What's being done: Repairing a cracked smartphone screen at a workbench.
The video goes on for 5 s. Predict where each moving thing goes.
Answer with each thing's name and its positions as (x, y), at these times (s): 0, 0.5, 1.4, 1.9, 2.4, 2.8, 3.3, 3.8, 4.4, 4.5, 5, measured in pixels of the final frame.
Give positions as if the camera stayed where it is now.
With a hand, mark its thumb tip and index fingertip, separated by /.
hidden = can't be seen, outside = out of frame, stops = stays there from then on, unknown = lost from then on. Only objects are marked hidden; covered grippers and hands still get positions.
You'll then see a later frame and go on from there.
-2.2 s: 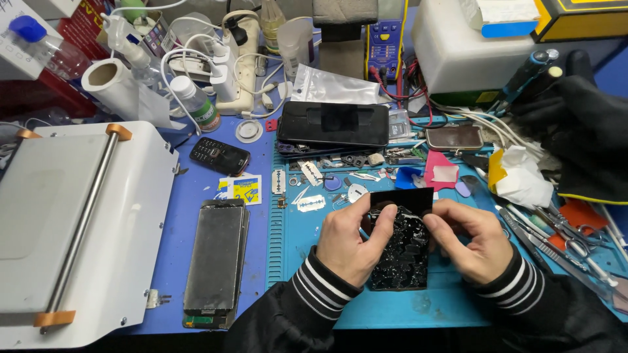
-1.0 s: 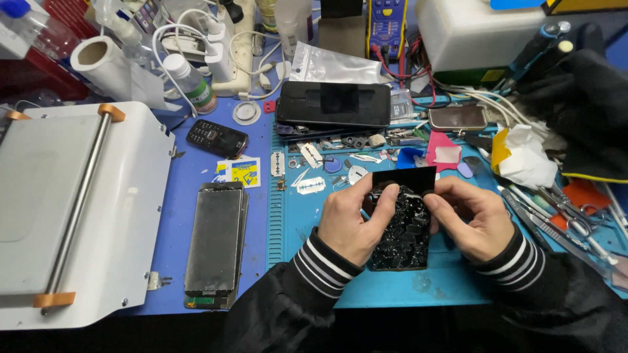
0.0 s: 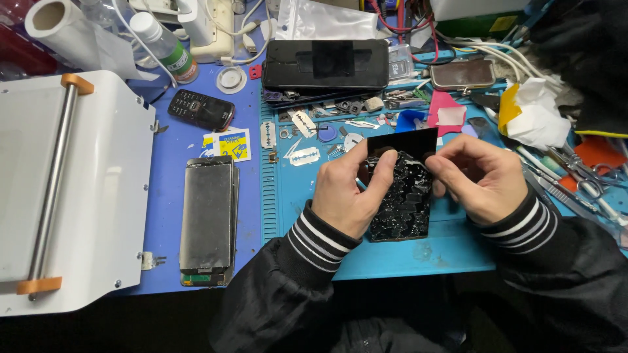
left hand: (392, 156)/(386, 168) (389, 157)/(377, 175) (389, 155)/(389, 161) (386, 155)/(391, 156) (374, 144)/(370, 174) (416, 155)/(394, 150) (422, 155)/(398, 153) (407, 166)/(401, 167) (415, 159)/(409, 165) (413, 160)/(407, 164) (410, 164)/(404, 160)
right hand: (430, 161)/(433, 168) (473, 132)/(474, 144) (440, 156)/(430, 164) (429, 171)/(420, 166) (415, 169)/(415, 163) (418, 168)/(415, 169) (420, 170)/(417, 173) (422, 170)/(420, 178) (426, 170)/(424, 181) stops

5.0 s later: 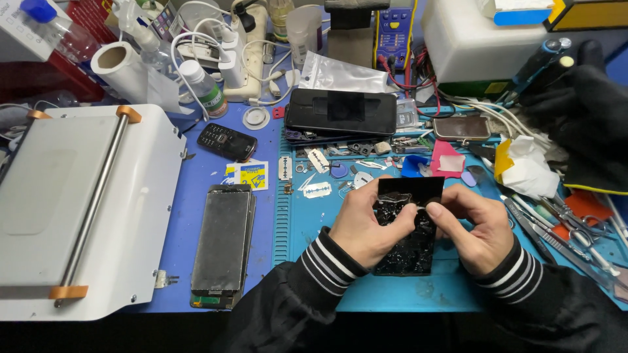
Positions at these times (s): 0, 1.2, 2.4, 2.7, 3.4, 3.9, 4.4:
left hand: (416, 203)/(411, 198) (410, 198)/(403, 200) (405, 200)/(410, 185) (398, 190)/(405, 189) (402, 193)/(403, 207) (402, 189)/(402, 210) (400, 188)/(400, 210)
right hand: (432, 205)/(430, 216) (428, 204)/(431, 210) (420, 196)/(427, 194) (430, 204)/(427, 193) (431, 194)/(428, 203) (432, 198)/(428, 212) (427, 212)/(421, 214)

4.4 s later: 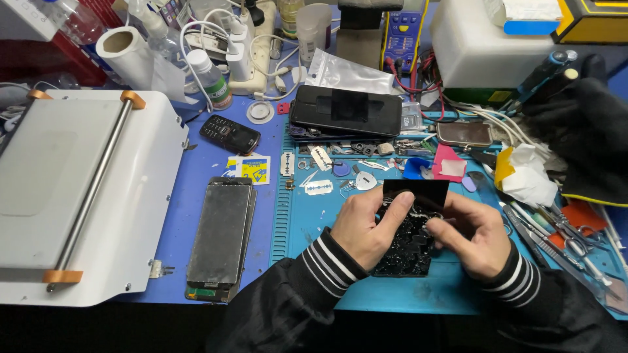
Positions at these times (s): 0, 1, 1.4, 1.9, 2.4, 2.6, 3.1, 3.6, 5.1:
left hand: (408, 189)/(405, 211) (410, 193)/(406, 214) (408, 191)/(400, 216) (407, 192)/(397, 220) (404, 195)/(408, 201) (404, 194)/(397, 210) (403, 194)/(390, 214) (404, 196)/(389, 216) (417, 198)/(394, 185)
right hand: (430, 215)/(424, 217) (423, 217)/(422, 217) (433, 208)/(428, 219) (425, 208)/(426, 220) (432, 201)/(436, 217) (431, 214)/(428, 206) (434, 211)/(434, 215) (428, 211)/(434, 221) (430, 203)/(429, 207)

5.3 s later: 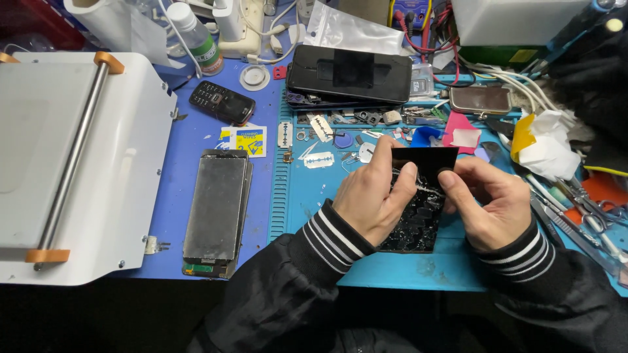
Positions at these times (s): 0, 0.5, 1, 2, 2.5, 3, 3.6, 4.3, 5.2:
left hand: (414, 167)/(401, 161) (425, 172)/(402, 164) (430, 170)/(405, 179) (434, 173)/(406, 179) (436, 178)/(405, 169) (431, 175)/(408, 169) (427, 173)/(405, 171) (421, 175)/(395, 159) (426, 176)/(400, 168)

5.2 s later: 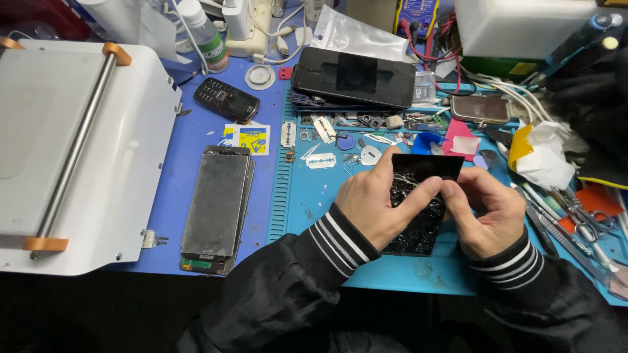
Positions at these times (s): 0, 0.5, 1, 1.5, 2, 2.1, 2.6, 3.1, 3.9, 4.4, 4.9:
left hand: (429, 180)/(403, 171) (419, 182)/(402, 169) (411, 184)/(406, 180) (416, 187)/(411, 191) (425, 180)/(412, 191) (415, 183)/(407, 191) (425, 182)/(409, 190) (429, 180)/(420, 181) (423, 188)/(417, 184) (423, 186)/(410, 183) (426, 183)/(428, 171)

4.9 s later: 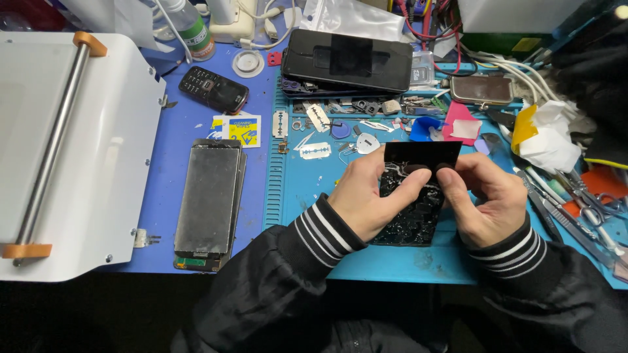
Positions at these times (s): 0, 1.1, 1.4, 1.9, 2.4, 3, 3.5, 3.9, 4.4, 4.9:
left hand: (424, 172)/(426, 159) (418, 168)/(402, 170) (408, 172)/(414, 159) (423, 171)/(422, 155) (412, 166)/(413, 169) (411, 166)/(420, 156) (412, 183)/(422, 162) (408, 179)/(404, 173) (420, 174)/(391, 169) (417, 173)/(386, 170)
right hand: (444, 172)/(443, 173) (442, 172)/(444, 175) (442, 171)/(442, 175) (443, 172)/(444, 175) (441, 172)/(445, 178) (443, 173)/(445, 177) (432, 164)/(452, 157) (462, 150)/(445, 164) (433, 161)/(419, 154) (435, 156)/(421, 165)

